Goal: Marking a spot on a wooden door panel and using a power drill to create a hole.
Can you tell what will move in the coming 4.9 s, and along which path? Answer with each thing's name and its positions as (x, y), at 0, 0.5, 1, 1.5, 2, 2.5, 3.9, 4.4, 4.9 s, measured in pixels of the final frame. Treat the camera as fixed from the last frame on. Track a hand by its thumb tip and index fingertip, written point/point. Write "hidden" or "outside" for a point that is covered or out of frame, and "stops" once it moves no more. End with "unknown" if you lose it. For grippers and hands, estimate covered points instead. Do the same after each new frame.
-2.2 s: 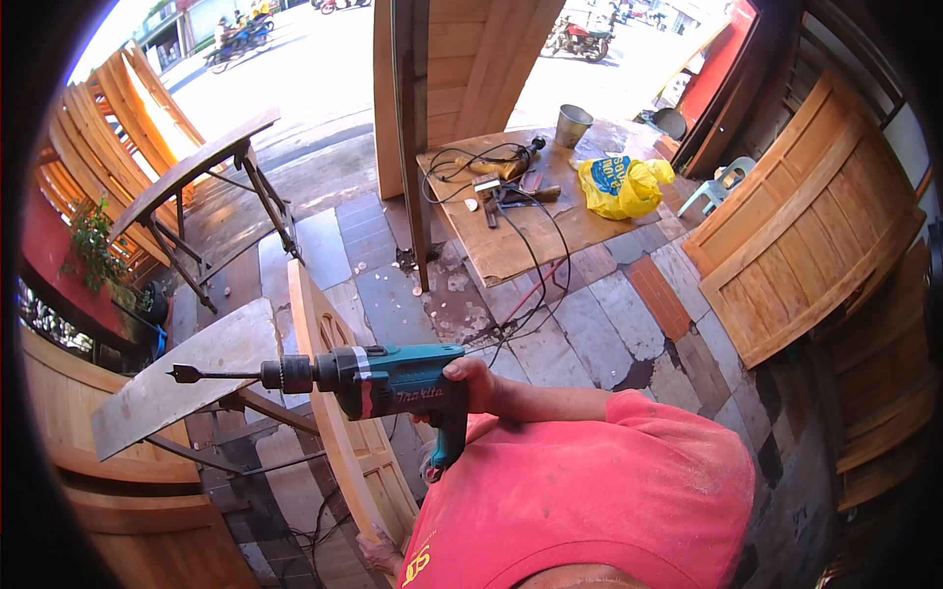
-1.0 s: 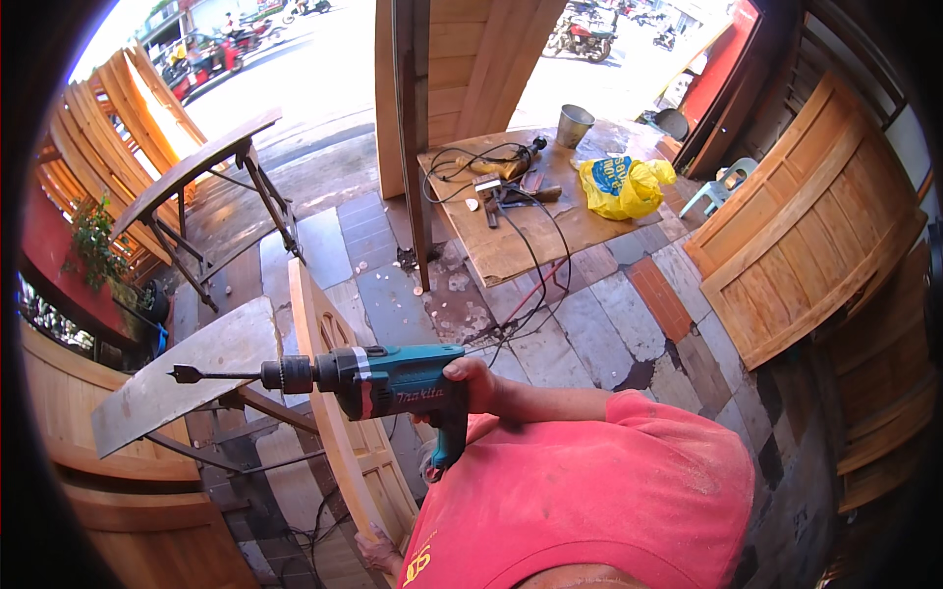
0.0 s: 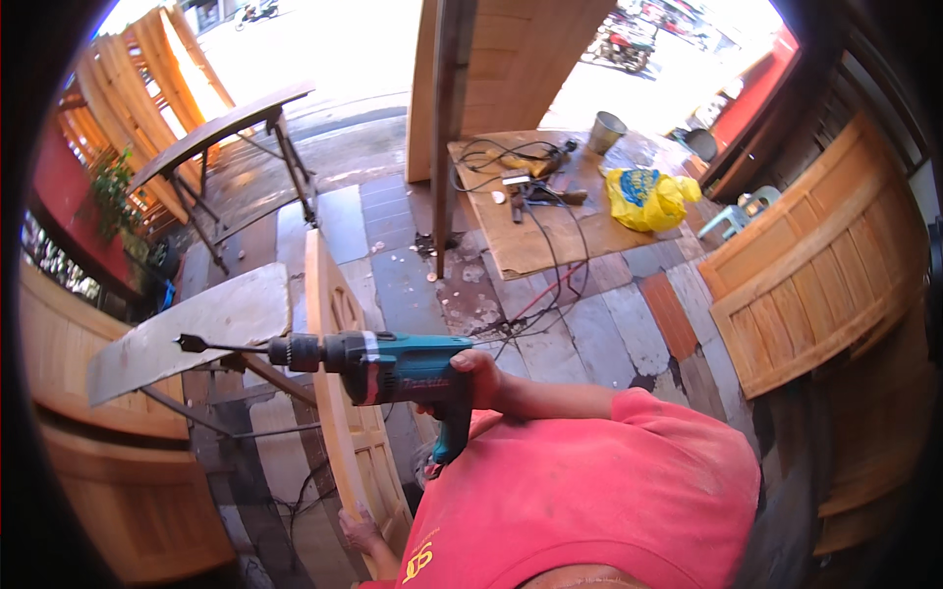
teal power drill with spade bit: (395, 368) (355, 390) (323, 376) (263, 394) (208, 376) (184, 363) (316, 485) stops
light wooden panel door: (358, 449) (358, 458) (379, 510) (395, 564) (395, 563) (392, 553) (417, 583) (412, 576) (411, 578)
left hand: (358, 505)/(346, 513) (370, 505)/(336, 503) (385, 541)/(354, 545) (378, 529)/(354, 537) (378, 544)/(349, 541) (393, 567)/(366, 580) (379, 557)/(381, 546) (390, 553)/(387, 547) (384, 552)/(385, 554)
right hand: (456, 359)/(407, 373) (409, 373)/(366, 387) (355, 359)/(321, 375) (287, 386)/(274, 399) (207, 356)/(220, 375) (200, 375)/(197, 345) (319, 482)/(331, 478) (320, 480)/(334, 482) (326, 474)/(339, 476)

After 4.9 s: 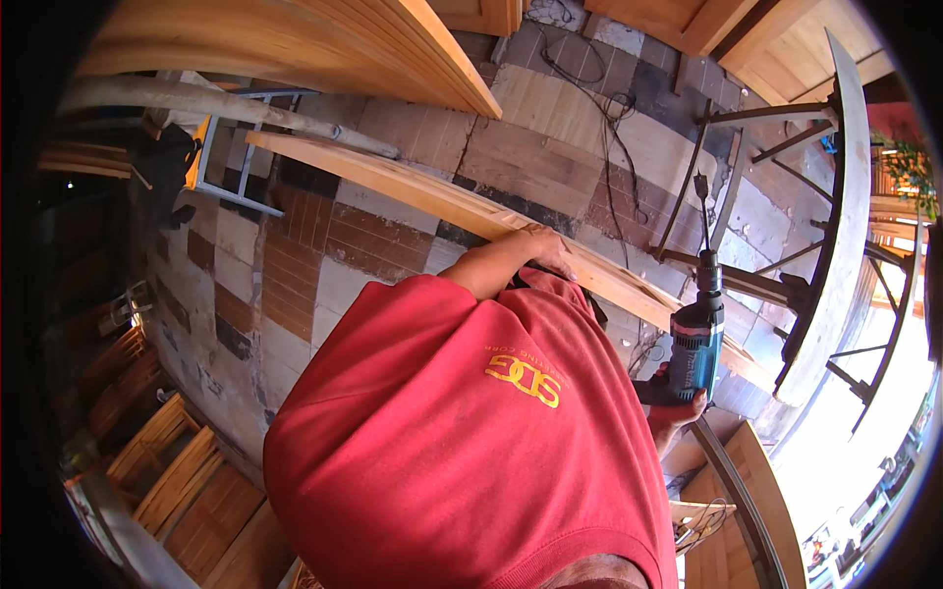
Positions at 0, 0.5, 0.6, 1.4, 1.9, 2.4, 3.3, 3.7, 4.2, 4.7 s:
teal power drill with spade bit: (694, 349) (703, 346) (705, 347) (752, 354) (723, 297) (694, 302) (682, 291) (658, 269) (653, 256) (649, 256)
light wooden panel door: (498, 224) (495, 224) (495, 220) (529, 233) (523, 224) stops
left hand: (573, 281)/(558, 253) (570, 285)/(558, 258) (574, 276)/(563, 253) (580, 231)/(571, 231) (506, 255)/(489, 241) (585, 251)/(620, 256) (609, 243)/(617, 245) (590, 232)/(598, 233) (584, 225)/(593, 227) (583, 226)/(591, 227)
right hand: (705, 393)/(682, 357) (715, 390)/(694, 355) (718, 391)/(698, 355) (742, 388)/(756, 365) (756, 327)/(732, 296) (729, 330)/(710, 292) (711, 335)/(707, 277) (682, 307)/(673, 252) (674, 289)/(664, 239) (668, 288)/(657, 238)

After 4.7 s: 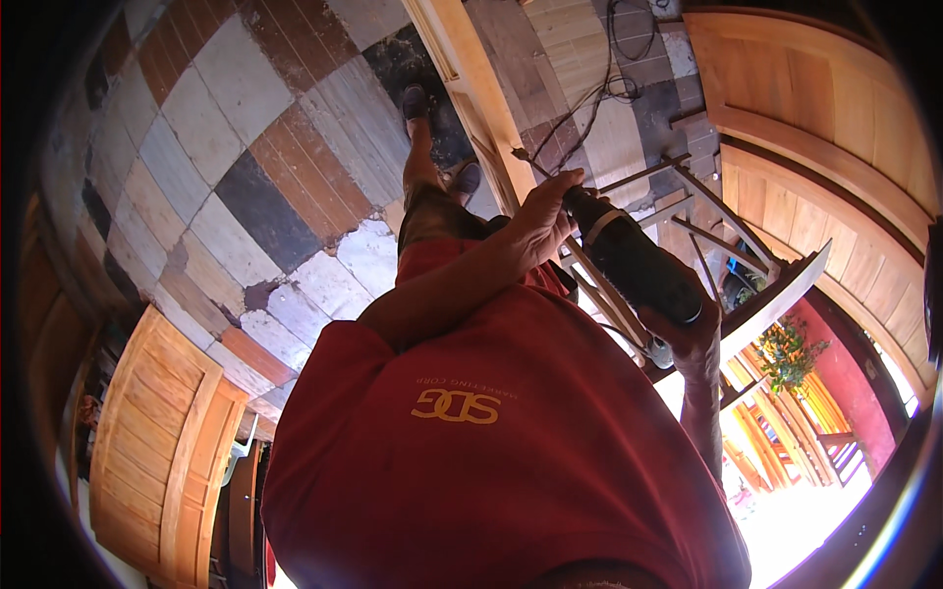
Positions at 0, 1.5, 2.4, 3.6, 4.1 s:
teal power drill with spade bit: (631, 259) (621, 262) (622, 261) (616, 266) (605, 254)
left hand: (577, 172)/(578, 178) (575, 176)/(574, 182) (574, 173)/(579, 179) (603, 307)/(633, 231) (587, 321)/(624, 217)
right hand: (645, 311)/(661, 259) (630, 322)/(653, 264) (631, 320)/(654, 262) (591, 295)/(632, 236) (583, 297)/(638, 228)

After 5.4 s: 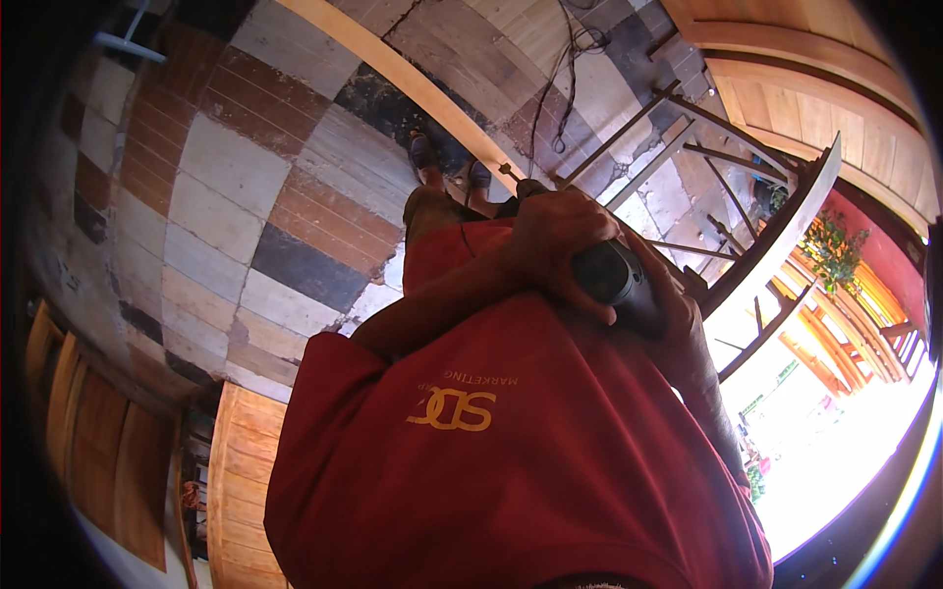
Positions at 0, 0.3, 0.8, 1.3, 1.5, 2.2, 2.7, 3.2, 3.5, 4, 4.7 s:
left hand: (607, 320)/(612, 228) (607, 319)/(608, 236) (592, 334)/(603, 231) (607, 325)/(610, 231) (613, 319)/(607, 235) (619, 305)/(608, 223) stops
right hand: (617, 312)/(635, 236) (614, 317)/(631, 237) (604, 325)/(623, 241) (611, 326)/(627, 236) (613, 323)/(627, 236) (614, 307)/(623, 225) unknown

